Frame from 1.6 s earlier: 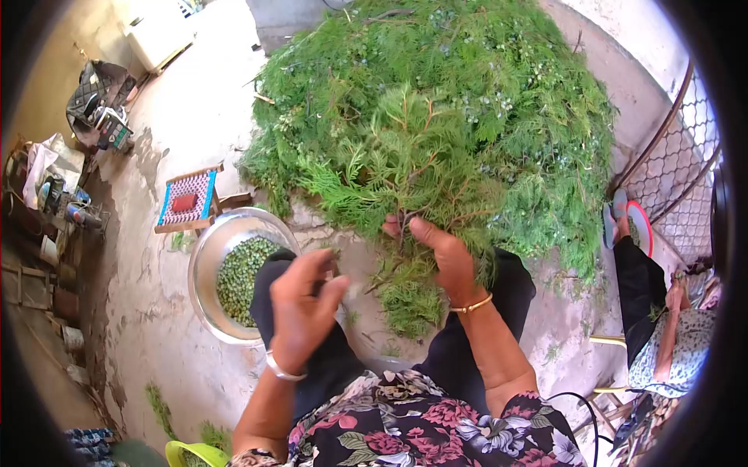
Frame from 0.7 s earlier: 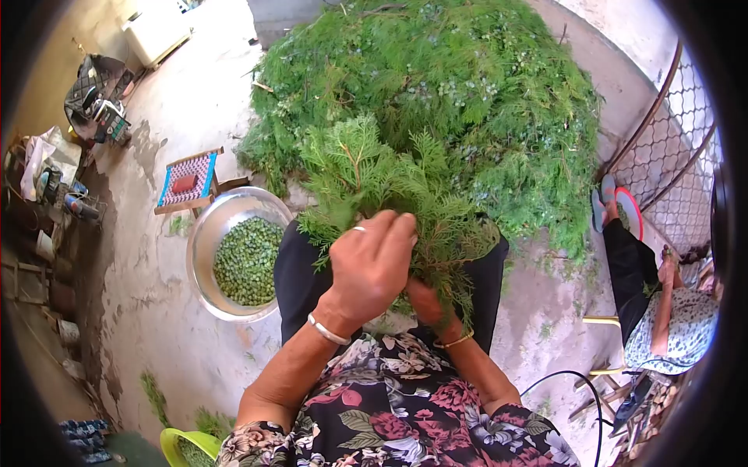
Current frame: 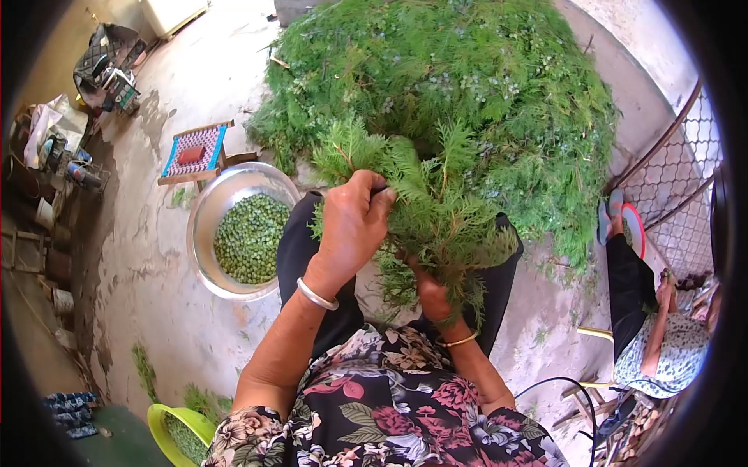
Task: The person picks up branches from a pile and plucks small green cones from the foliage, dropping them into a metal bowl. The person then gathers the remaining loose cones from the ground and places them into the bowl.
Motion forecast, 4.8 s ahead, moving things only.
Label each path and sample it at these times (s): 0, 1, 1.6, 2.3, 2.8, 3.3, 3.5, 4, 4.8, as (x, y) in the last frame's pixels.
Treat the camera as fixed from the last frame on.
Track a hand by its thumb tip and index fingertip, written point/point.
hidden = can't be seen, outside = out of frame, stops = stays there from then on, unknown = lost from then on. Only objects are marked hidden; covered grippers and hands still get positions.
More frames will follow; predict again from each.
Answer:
large leafy cypress branch: (418, 204) (552, 204) (591, 302) hidden hidden hidden hidden hidden hidden
left hand: (382, 195)/(377, 184) (234, 197)/(230, 190) (403, 226)/(403, 218) (368, 189)/(366, 187) (396, 223)/(397, 225) (401, 254)/(403, 251) (398, 250)/(399, 249) (293, 176)/(287, 176) (406, 124)/(400, 112)
right hand: (415, 274)/(409, 247) (554, 220)/(541, 207) (599, 318)/(598, 310) (554, 249)/(566, 232) (443, 156)/(449, 153) (456, 177)/(462, 161) (457, 171)/(462, 155) (450, 165)/(456, 158) (436, 158)/(447, 158)

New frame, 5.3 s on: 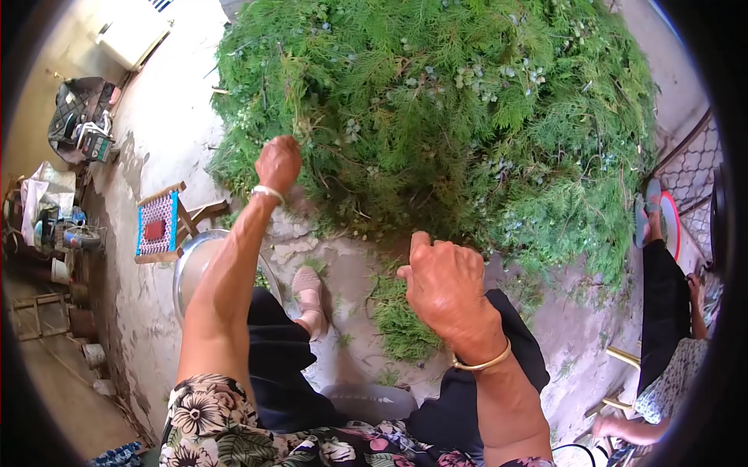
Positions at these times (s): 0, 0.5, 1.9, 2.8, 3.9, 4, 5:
small cypress sprig: (292, 114) (390, 136) (380, 205) (409, 204) (356, 325) stops
left hand: (292, 145)/(289, 146) (371, 265)/(374, 264) (211, 176)/(219, 171) (338, 268)/(337, 253) (180, 209)/(186, 210) (187, 224)/(190, 228) (322, 124)/(305, 107)
right hand: (418, 271)/(425, 245) (425, 195)/(401, 192) (356, 252)/(360, 247) (403, 246)/(408, 234) (380, 368)/(360, 316) (380, 360)/(371, 318) (390, 316)/(379, 285)

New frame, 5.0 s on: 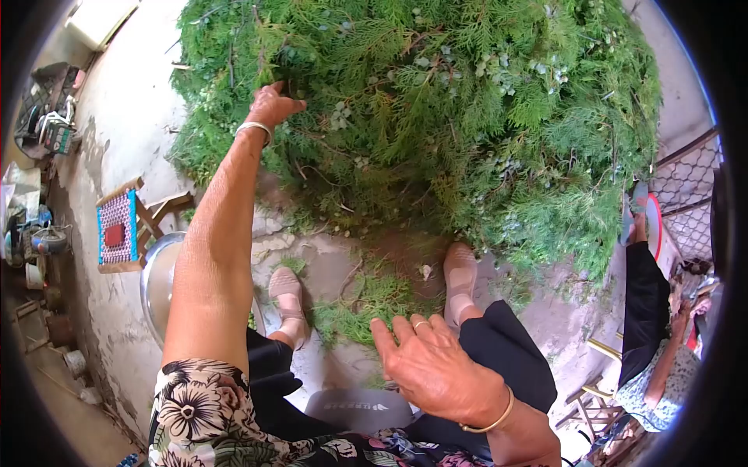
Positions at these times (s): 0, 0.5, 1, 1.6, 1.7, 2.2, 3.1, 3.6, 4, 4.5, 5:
cypress branch with cone cluster: (272, 61) (260, 29) (390, 267) (428, 260) (425, 275) (396, 297) (397, 322) (420, 329) (414, 322) (408, 326) (405, 301)
left hand: (302, 105)/(282, 84) (229, 110)/(228, 79) (273, 363)/(329, 300) (341, 305)/(383, 285) (333, 292)/(349, 265) (367, 330)/(343, 269) (364, 324)/(377, 316) (357, 315)/(383, 314) (359, 319)/(385, 307) (347, 311)/(364, 307) (375, 299)/(375, 275)
right hand: (404, 359)/(391, 326) (392, 326)/(401, 300) (443, 262)/(391, 275) (456, 260)/(453, 234) (457, 268)/(448, 245) (453, 277)/(386, 271) (396, 313)/(394, 307) (449, 308)/(416, 316) (446, 287)/(410, 291) (451, 292)/(409, 292) (436, 271)/(410, 282)

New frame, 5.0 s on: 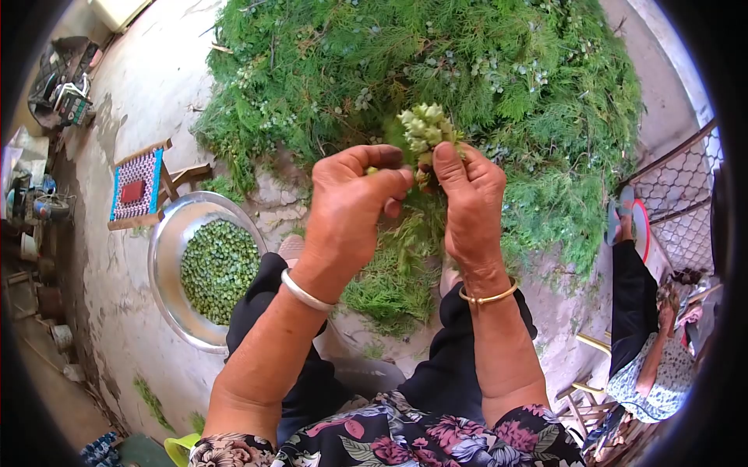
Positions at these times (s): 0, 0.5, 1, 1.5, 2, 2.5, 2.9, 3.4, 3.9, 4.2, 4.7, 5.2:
cypress branch with cone cluster: (425, 169) (416, 172) (413, 176) (410, 182) (403, 191) (426, 194) (430, 199) (428, 196) (433, 201) (440, 205) (431, 200) (431, 210)
handful of green cones: hidden hidden hidden (457, 156) (469, 153) (480, 149) hidden hidden hidden hidden (501, 161) (484, 202)
left hand: (406, 168)/(405, 158) (428, 176)/(430, 176) (418, 164)/(418, 175) (406, 165)/(411, 187) (416, 183)/(412, 198) (432, 192)/(417, 212) (436, 208)/(423, 221) (423, 211)/(406, 216) (433, 195)/(407, 208) (447, 195)/(420, 213) (432, 193)/(419, 206) (423, 197)/(422, 206)
right hand: (444, 142)/(428, 159) (424, 159)/(428, 157) (437, 151)/(432, 157) (473, 134)/(454, 141) (421, 170)/(424, 158) (481, 132)/(473, 134) (463, 150)/(453, 159) (445, 173)/(445, 169) (458, 147)/(456, 145) (466, 144)/(459, 142) (507, 133)/(496, 140) (456, 156)/(443, 168)

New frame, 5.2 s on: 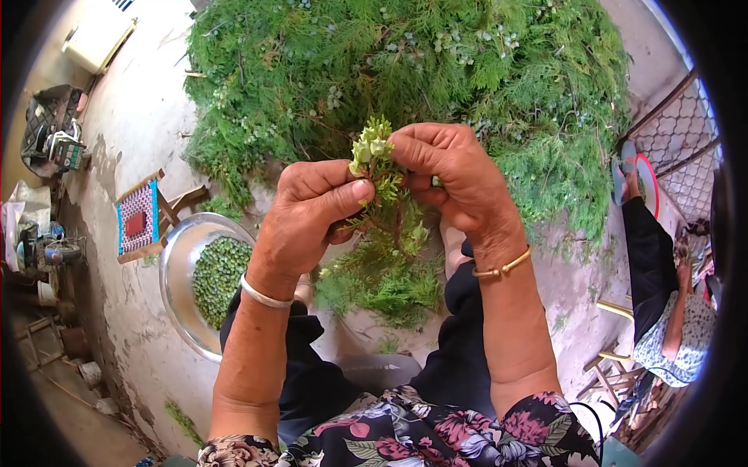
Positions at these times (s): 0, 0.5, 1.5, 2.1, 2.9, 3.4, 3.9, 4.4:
cypress branch with cone cluster: (380, 198) (378, 207) (401, 198) (374, 165) (379, 164) (343, 157) (298, 149) (333, 156)
handful of green cones: (437, 180) (457, 150) hidden (438, 158) (471, 150) (138, 289) hidden hidden
left hand: (368, 186)/(370, 196) (375, 196)/(366, 210) (399, 175)/(376, 203) (375, 174)/(351, 193) (378, 180)/(361, 188) (375, 190)/(367, 179) (308, 169)/(307, 179) (341, 174)/(326, 180)
right hand: (395, 137)/(388, 152) (439, 116)/(431, 114) (422, 122)/(417, 127) (424, 117)/(421, 129) (472, 111)/(470, 112) (104, 226)/(111, 214) (306, 153)/(313, 130) (342, 150)/(337, 140)

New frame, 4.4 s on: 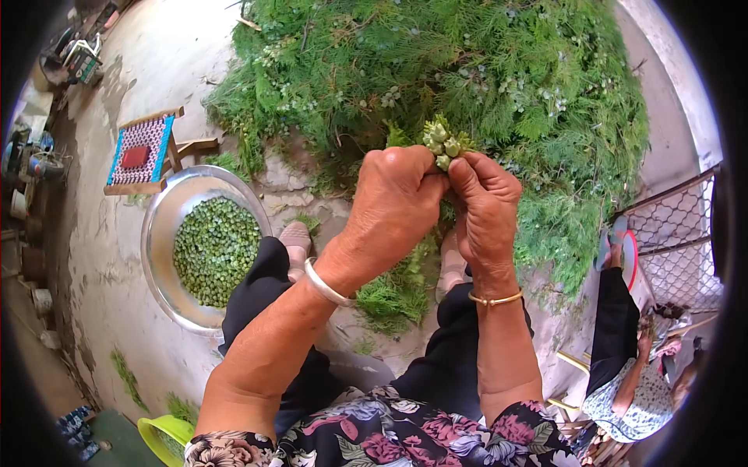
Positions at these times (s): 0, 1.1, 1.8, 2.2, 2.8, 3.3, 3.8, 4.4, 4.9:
cypress branch with cone cluster: (442, 161) (463, 174) (475, 197) (478, 196) (459, 195) (462, 199) (456, 208) (442, 222) (451, 225)
handful of green cones: hidden hidden hidden (433, 184) (431, 163) (438, 177) (427, 165) (344, 157) (183, 241)
left hand: (443, 179)/(425, 179) (464, 170)/(454, 184) (466, 167)/(465, 173) (444, 143)/(456, 159) (474, 170)/(446, 149) (452, 142)/(456, 154) (465, 165)/(452, 159) (356, 127)/(365, 115) (163, 216)/(162, 192)
right hand: (457, 160)/(450, 148) (480, 165)/(464, 171) (507, 175)/(477, 187) (506, 179)/(481, 184) (463, 178)/(453, 190) (472, 178)/(465, 193) (476, 173)/(468, 188) (524, 164)/(514, 182) (528, 163)/(525, 184)

